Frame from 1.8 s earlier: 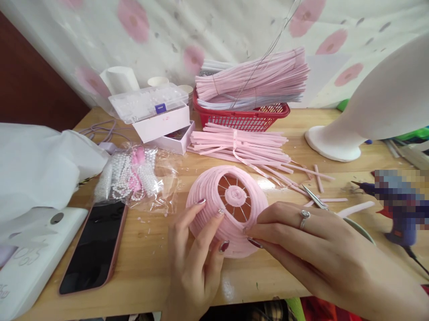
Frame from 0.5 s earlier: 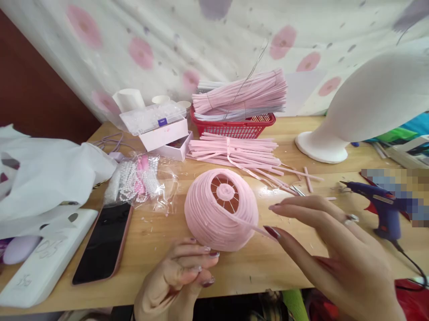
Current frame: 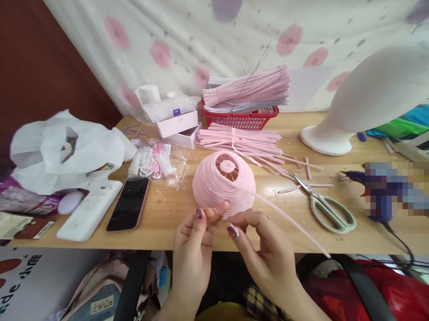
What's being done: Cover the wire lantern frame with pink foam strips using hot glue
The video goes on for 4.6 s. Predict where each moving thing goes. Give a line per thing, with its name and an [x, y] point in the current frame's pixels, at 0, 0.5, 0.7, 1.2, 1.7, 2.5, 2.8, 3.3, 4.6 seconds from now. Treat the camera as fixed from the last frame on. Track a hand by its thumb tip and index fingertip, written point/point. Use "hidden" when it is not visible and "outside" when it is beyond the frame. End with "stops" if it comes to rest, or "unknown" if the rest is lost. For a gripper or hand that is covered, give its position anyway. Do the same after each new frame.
left hand: [206, 211]/[212, 213] [219, 247]/[223, 232] [226, 253]/[231, 237] [220, 258]/[236, 253] [225, 249]/[221, 230] [284, 287]/[269, 280] [293, 304]/[275, 296] [248, 266]/[250, 269] [244, 261]/[254, 236]
right hand: [231, 228]/[229, 225] [239, 243]/[223, 242] [240, 244]/[223, 242] [238, 240]/[225, 236] [254, 242]/[229, 228] [278, 291]/[256, 258] [266, 287]/[250, 263] [284, 266]/[259, 251] [277, 218]/[269, 226]

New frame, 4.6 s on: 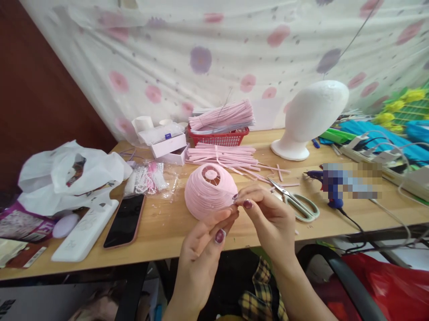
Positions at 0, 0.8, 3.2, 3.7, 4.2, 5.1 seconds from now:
pink wrapped wire lantern: [210, 191] [210, 191] [210, 191] [211, 188] [211, 185] [202, 184]
blue hot glue gun: [330, 184] [330, 184] [330, 184] [338, 179] [324, 170] [242, 172]
left hand: [222, 232]/[226, 213] [214, 229]/[213, 207] [183, 204]/[176, 200] [214, 210]/[187, 186] [211, 211]/[185, 182] [213, 210]/[183, 184]
right hand: [241, 200]/[237, 206] [233, 201]/[225, 202] [313, 180]/[358, 181] [322, 181]/[328, 190] [301, 168]/[303, 177] [224, 179]/[237, 187]

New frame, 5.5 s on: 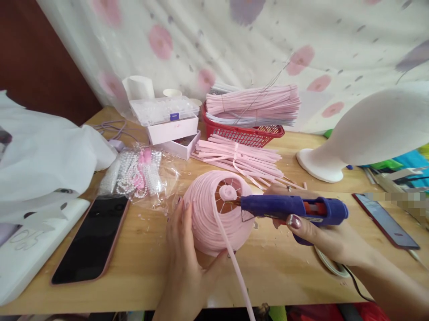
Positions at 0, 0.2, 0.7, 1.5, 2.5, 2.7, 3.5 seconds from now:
blue hot glue gun: [296, 210] [293, 209] [295, 218] [298, 232] [308, 225] [309, 228] hidden
long pink foam strip: [235, 265] [235, 265] [226, 268] stops
left hand: [224, 243]/[188, 205] [219, 242]/[206, 212] [208, 245]/[223, 229] [207, 247]/[224, 229] [208, 244]/[222, 231] stops
right hand: [283, 221]/[268, 220] [285, 219]/[256, 211] [279, 235]/[278, 231] [270, 248]/[286, 237] [281, 236]/[298, 235] [281, 242]/[302, 239] unknown

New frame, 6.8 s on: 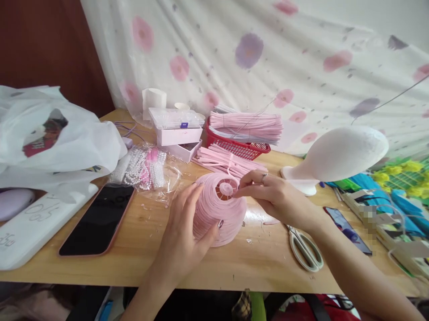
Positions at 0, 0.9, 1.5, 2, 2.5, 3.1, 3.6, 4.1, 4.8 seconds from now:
pink wrapped wire lantern: [219, 209] [225, 206] [226, 207] [228, 209] [229, 212] [229, 215] [231, 216] [234, 214] [229, 214]
long pink foam strip: [236, 193] [288, 180] [288, 180] [285, 187] [287, 193] [283, 198] [282, 200] [295, 208] [297, 214]
left hand: [210, 218]/[205, 186] [215, 212]/[215, 188] [216, 213]/[213, 187] [214, 213]/[210, 186] [215, 215]/[207, 184] [217, 212]/[217, 186] [215, 195]/[204, 176] [207, 186]/[202, 188] [210, 217]/[210, 193]
right hand: [251, 190]/[232, 198] [250, 189]/[233, 199] [250, 189]/[232, 199] [246, 191]/[232, 202] [244, 192]/[232, 202] [243, 194]/[230, 202] [241, 194]/[231, 201] [244, 192]/[232, 197] [245, 193]/[237, 197]

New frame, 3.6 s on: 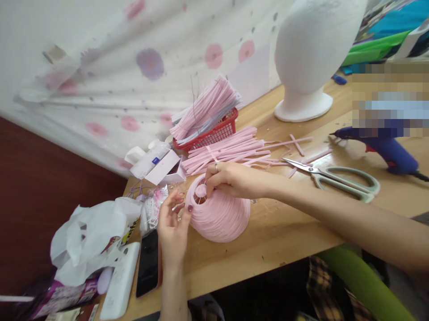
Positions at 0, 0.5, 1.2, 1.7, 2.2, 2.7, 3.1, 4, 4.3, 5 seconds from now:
pink wrapped wire lantern: [218, 209] [216, 208] [212, 210] [208, 210] [207, 219] [207, 235] [211, 231] [196, 228] stops
long pink foam strip: [255, 161] [265, 163] [262, 171] [216, 189] [216, 199] [228, 219] [273, 204] [244, 226] [244, 226] [229, 222]
left hand: [190, 203]/[178, 193] [171, 205]/[179, 205] [203, 220]/[188, 203] [197, 223]/[182, 208] [171, 248]/[174, 244] [211, 246]/[188, 229] [218, 241]/[194, 221] [191, 245]/[197, 243] [204, 219]/[211, 208] [184, 240]/[184, 238]
right hand: [216, 184]/[208, 198] [212, 183]/[206, 195] [213, 184]/[211, 190] [214, 186]/[212, 190] [215, 194]/[215, 199] [223, 217]/[215, 223] [230, 211]/[215, 219] [221, 199]/[226, 201] [219, 202]/[216, 207] [240, 225]/[235, 214]

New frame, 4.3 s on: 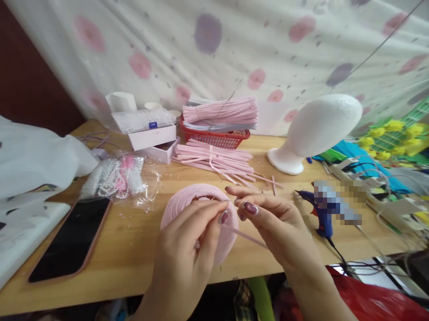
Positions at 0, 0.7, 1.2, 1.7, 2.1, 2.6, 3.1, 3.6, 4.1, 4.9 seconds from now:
long pink foam strip: [249, 238] [223, 227] [220, 233] [233, 224] [226, 210] [270, 204] [264, 202] [264, 202] [266, 208] [269, 212]
left hand: [215, 215]/[229, 208] [181, 229]/[189, 226] [200, 236]/[212, 229] [193, 231]/[183, 219] [192, 233]/[185, 214] [190, 234]/[186, 218] [189, 233]/[186, 219] [189, 233]/[189, 221] [173, 218]/[176, 199] [192, 249]/[192, 194]
right hand: [241, 206]/[238, 210] [237, 233]/[236, 221] [251, 248]/[226, 243] [251, 238]/[226, 224] [243, 211]/[227, 217] [225, 223]/[213, 231] [221, 212]/[211, 226] [224, 209]/[208, 225] [226, 215]/[208, 224] [226, 219]/[204, 224]

